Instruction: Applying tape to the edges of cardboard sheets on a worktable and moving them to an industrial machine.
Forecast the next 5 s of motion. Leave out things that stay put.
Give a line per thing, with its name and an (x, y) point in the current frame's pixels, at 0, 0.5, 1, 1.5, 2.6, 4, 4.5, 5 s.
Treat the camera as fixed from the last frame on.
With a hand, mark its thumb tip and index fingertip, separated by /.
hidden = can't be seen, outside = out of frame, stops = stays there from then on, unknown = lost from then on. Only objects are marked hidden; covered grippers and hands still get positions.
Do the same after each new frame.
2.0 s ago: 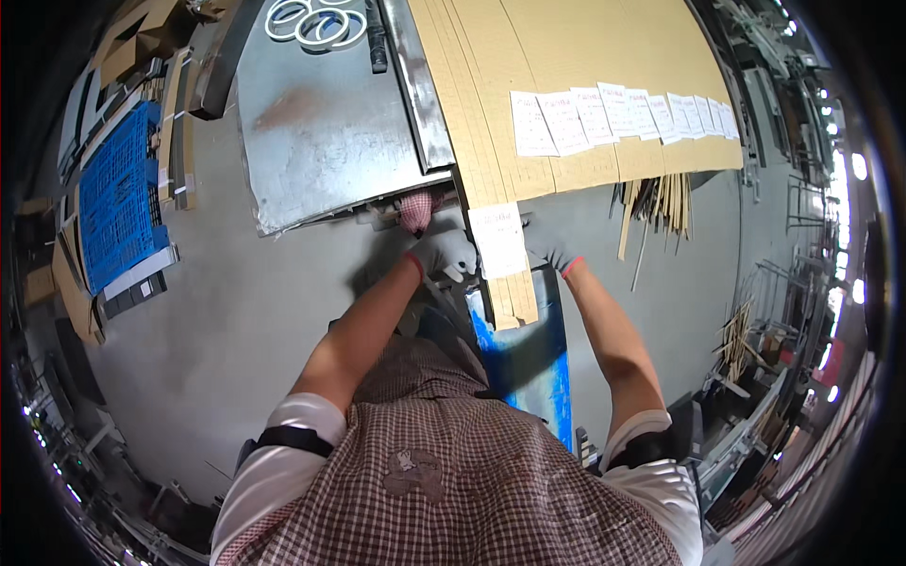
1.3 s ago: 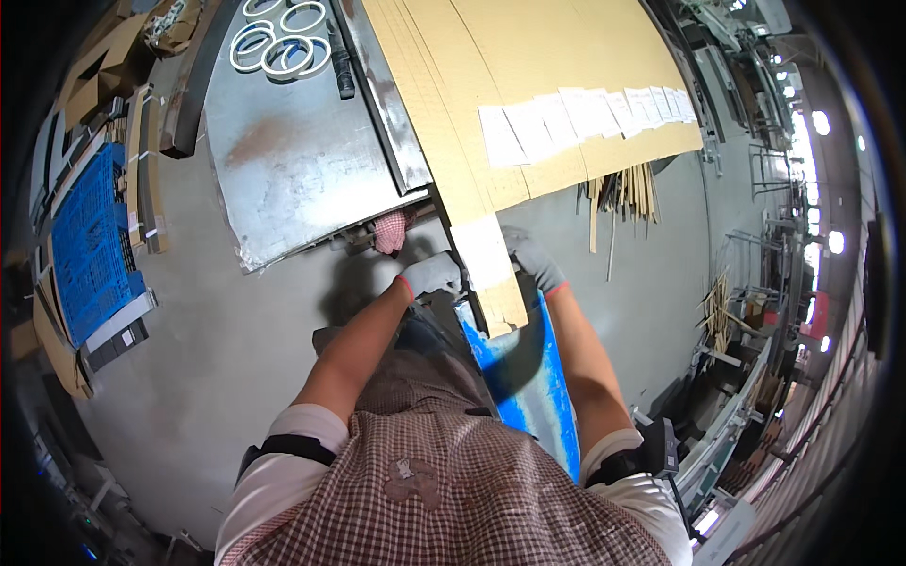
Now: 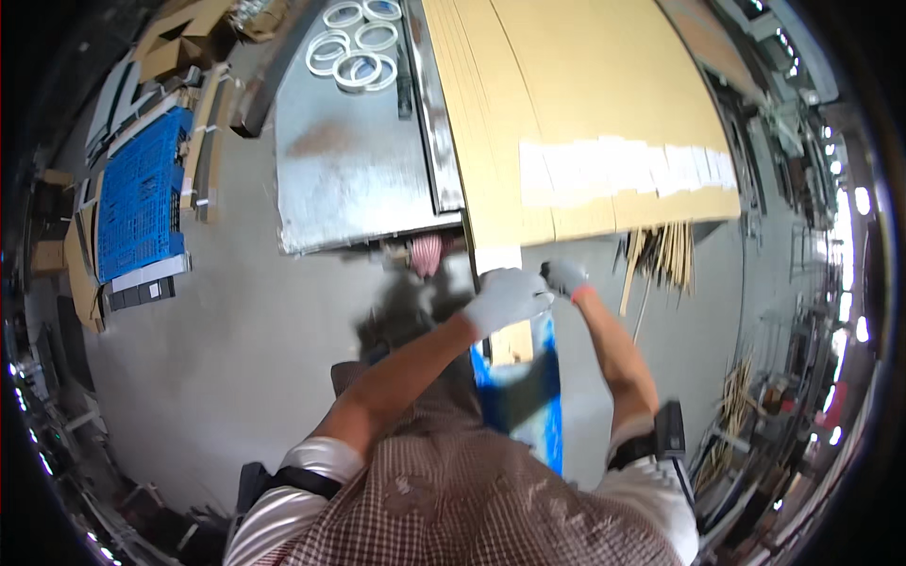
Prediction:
white tape roll: (556, 276) (550, 299) (546, 297) (541, 294) (507, 328) (577, 355) (511, 399) (432, 443)
labelled bundle of cardboard strips: (478, 156) (503, 281) (500, 293) (500, 293) (500, 293) (523, 429) (540, 530) (533, 542)
left hand: (538, 293)/(534, 288) (511, 318)/(485, 277) (470, 318)/(465, 307) (513, 303)/(517, 288) (486, 347)/(481, 288) (514, 353)/(521, 339) (452, 451)/(480, 431) (419, 509)/(428, 493)
right hand: (542, 274)/(546, 271) (545, 305)/(537, 296) (509, 282)/(503, 274) (552, 295)/(559, 276) (518, 347)/(488, 336) (556, 336)/(553, 337) (527, 503)/(538, 483) (399, 454)/(416, 433)

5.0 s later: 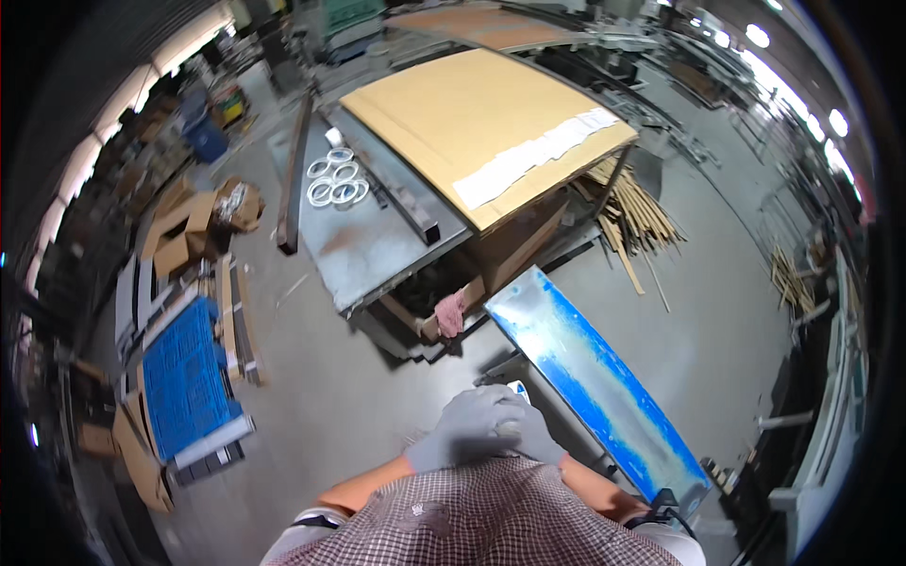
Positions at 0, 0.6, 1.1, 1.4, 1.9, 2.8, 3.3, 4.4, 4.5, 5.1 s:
white tape roll: (512, 399) hidden hidden hidden (456, 285) (525, 188) (513, 178) (490, 309) (491, 305) (575, 245)
labelled bundle of cardboard strips: (637, 397) (626, 392) (588, 301) (512, 255) (384, 149) (404, 144) stops
labelled bundle of cardboard strips: (418, 153) (418, 153) (418, 153) (418, 153) (418, 153) (418, 153) (472, 197) (508, 231) stops
left hand: (516, 424)/(517, 406) (616, 458)/(636, 426) (568, 297)/(570, 295) (490, 268)/(484, 273) (428, 263)/(406, 246) (480, 217)/(483, 219) (544, 291)/(548, 299) (497, 311)/(497, 304) (499, 307)/(500, 299) (533, 265)/(522, 254)
right hand: (490, 425)/(495, 397) (806, 308)/(799, 292) (721, 452)/(714, 447) (653, 431)/(644, 430) (460, 255)/(454, 261) (516, 206)/(512, 199) (508, 201)/(499, 194) (523, 275)/(535, 245) (524, 286)/(538, 250) (561, 260)/(564, 258)

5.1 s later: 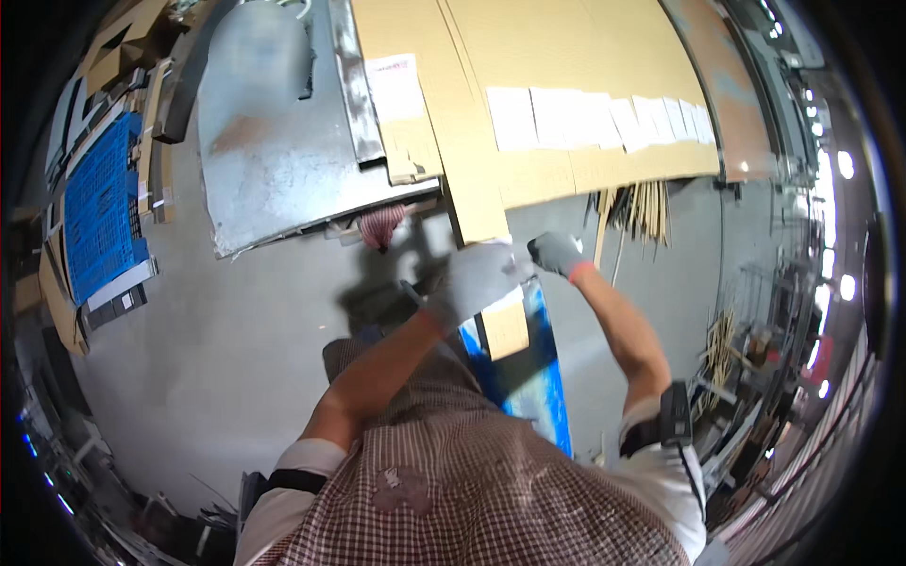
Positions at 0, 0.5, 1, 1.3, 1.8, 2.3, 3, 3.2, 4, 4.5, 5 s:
white tape roll: (561, 248) (490, 310) (419, 259) (530, 260) (525, 234) (554, 305) (494, 294) (521, 242) (526, 294) (527, 271) (540, 279)
labelled bundle of cardboard strips: (460, 141) (460, 141) (460, 141) (460, 141) (460, 141) (511, 390) (522, 409) (522, 409) (522, 409) (530, 406) (414, 75)
left hand: (494, 273)/(488, 245) (472, 319)/(475, 271) (457, 267)/(456, 255) (506, 276)/(507, 264) (496, 255)/(487, 238) (490, 351)/(458, 314) (477, 322)/(465, 257) (444, 288)/(441, 257) (500, 300)/(499, 285) (477, 287)/(473, 262) (374, 230)/(373, 205)
right hand: (533, 256)/(538, 253) (508, 320)/(477, 308) (481, 269)/(520, 235) (516, 276)/(531, 241) (512, 241)/(514, 242) (543, 316)/(545, 312) (501, 331)/(472, 324) (515, 260)/(505, 252) (522, 316)/(511, 294) (516, 273)/(518, 262) (466, 119)/(474, 109)

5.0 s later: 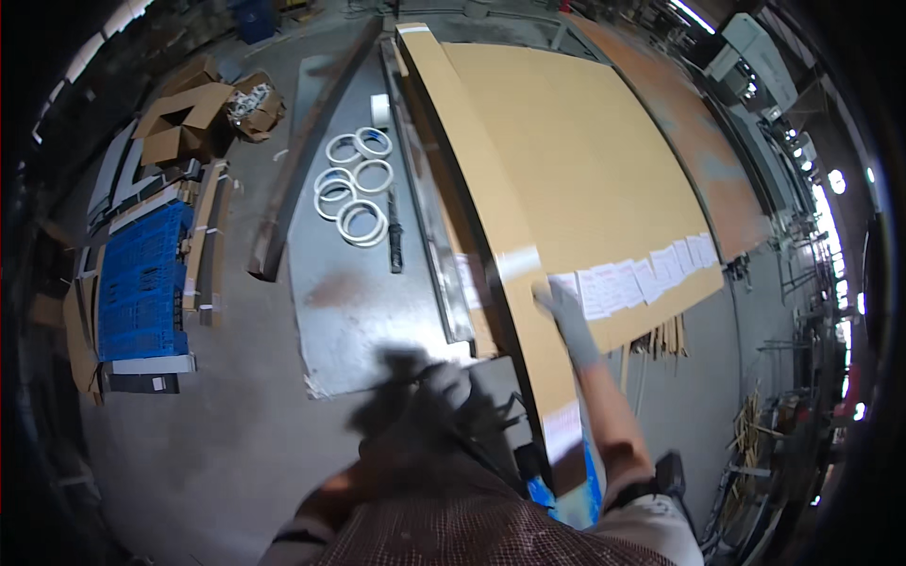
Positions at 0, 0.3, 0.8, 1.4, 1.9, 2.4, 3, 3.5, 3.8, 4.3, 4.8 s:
white tape roll: (595, 423) (601, 426) (609, 430) (613, 293) (614, 298) (604, 438) (605, 427) (546, 439) (519, 443) (617, 394) (601, 458)
labelled bundle of cardboard strips: (518, 263) (486, 149) (489, 171) stops
labelled bundle of cardboard strips: (518, 163) (518, 163) (518, 163) (518, 163) (568, 309) (585, 332) stops
left hand: (478, 387)/(480, 367) (433, 444)/(435, 432) (569, 339)/(537, 323) (559, 317)/(531, 306) (571, 428)/(556, 415) (584, 466)/(584, 434) (586, 453)/(583, 410) (548, 417)/(551, 413) (541, 429)/(558, 422) (597, 421)/(597, 403) (594, 473)/(588, 441)
right hand: (555, 304)/(558, 291) (494, 157)/(492, 169) (602, 422)/(609, 417) (594, 309)/(593, 308) (597, 312)/(593, 308) (607, 469)/(587, 458) (610, 457)/(590, 441) (597, 392)/(605, 374) (574, 432)/(600, 400) (605, 405)/(603, 400) (602, 473)/(588, 473)

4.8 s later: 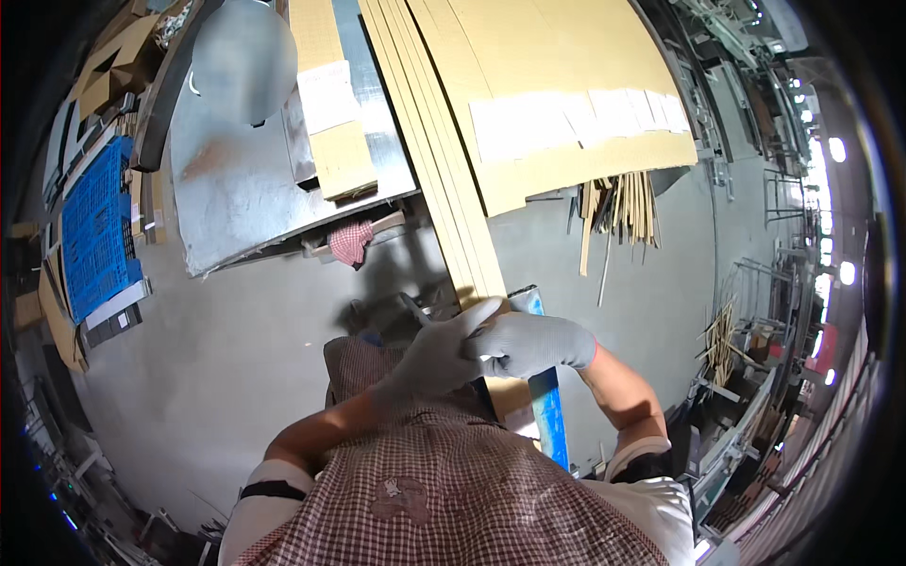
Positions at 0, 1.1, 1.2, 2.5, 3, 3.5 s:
white tape roll: (498, 334) (531, 251) (548, 237) (409, 298) (523, 276) (549, 272)
labelled bundle of cardboard strips: (478, 276) (478, 276) (478, 276) (478, 276) (478, 276) (517, 362)
left hand: (487, 354)/(481, 308) (508, 286)/(500, 273) (510, 287)/(502, 271) (444, 295)/(447, 288) (496, 299)/(494, 280) (443, 220)/(453, 181)
right hand: (501, 355)/(481, 353) (523, 265)/(519, 260) (523, 264)/(522, 261) (475, 306)/(512, 259) (515, 292)/(512, 272) (539, 273)/(536, 267)

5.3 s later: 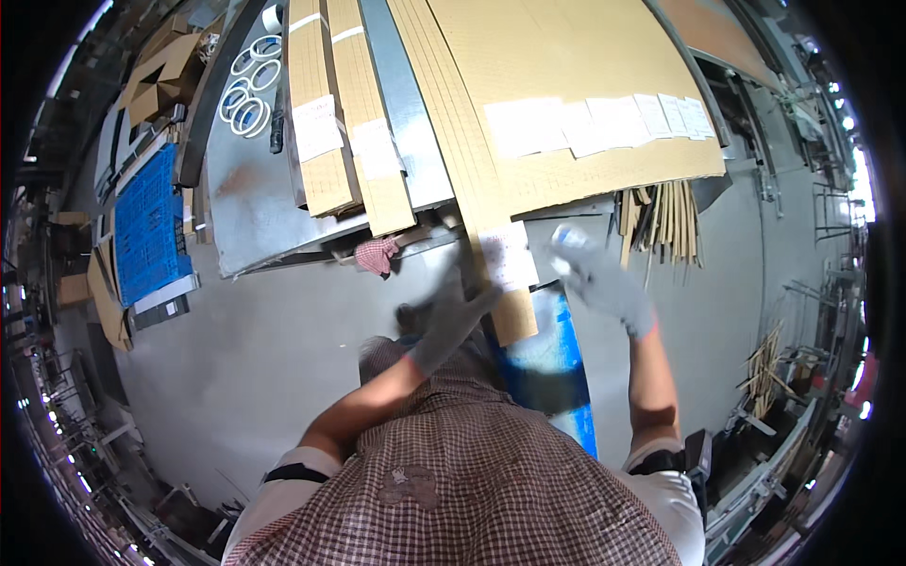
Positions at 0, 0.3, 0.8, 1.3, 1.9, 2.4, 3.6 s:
white tape roll: (571, 248) (552, 271) (441, 270) (550, 253) (510, 315) (442, 280) (550, 286)
labelled bundle of cardboard strips: (470, 156) (468, 150) (468, 150) (468, 150) (468, 150) (468, 150) (539, 397)
left hand: (492, 287)/(470, 262) (475, 305)/(469, 258) (451, 279)/(457, 272) (522, 275)/(520, 264) (493, 341)/(494, 289) (472, 284)/(475, 270) (492, 280)/(460, 246)
right hand: (553, 267)/(538, 241) (533, 291)/(514, 274) (488, 290)/(528, 246) (540, 263)/(534, 250) (513, 338)/(490, 334) (511, 280)/(539, 248) (545, 291)/(544, 286)

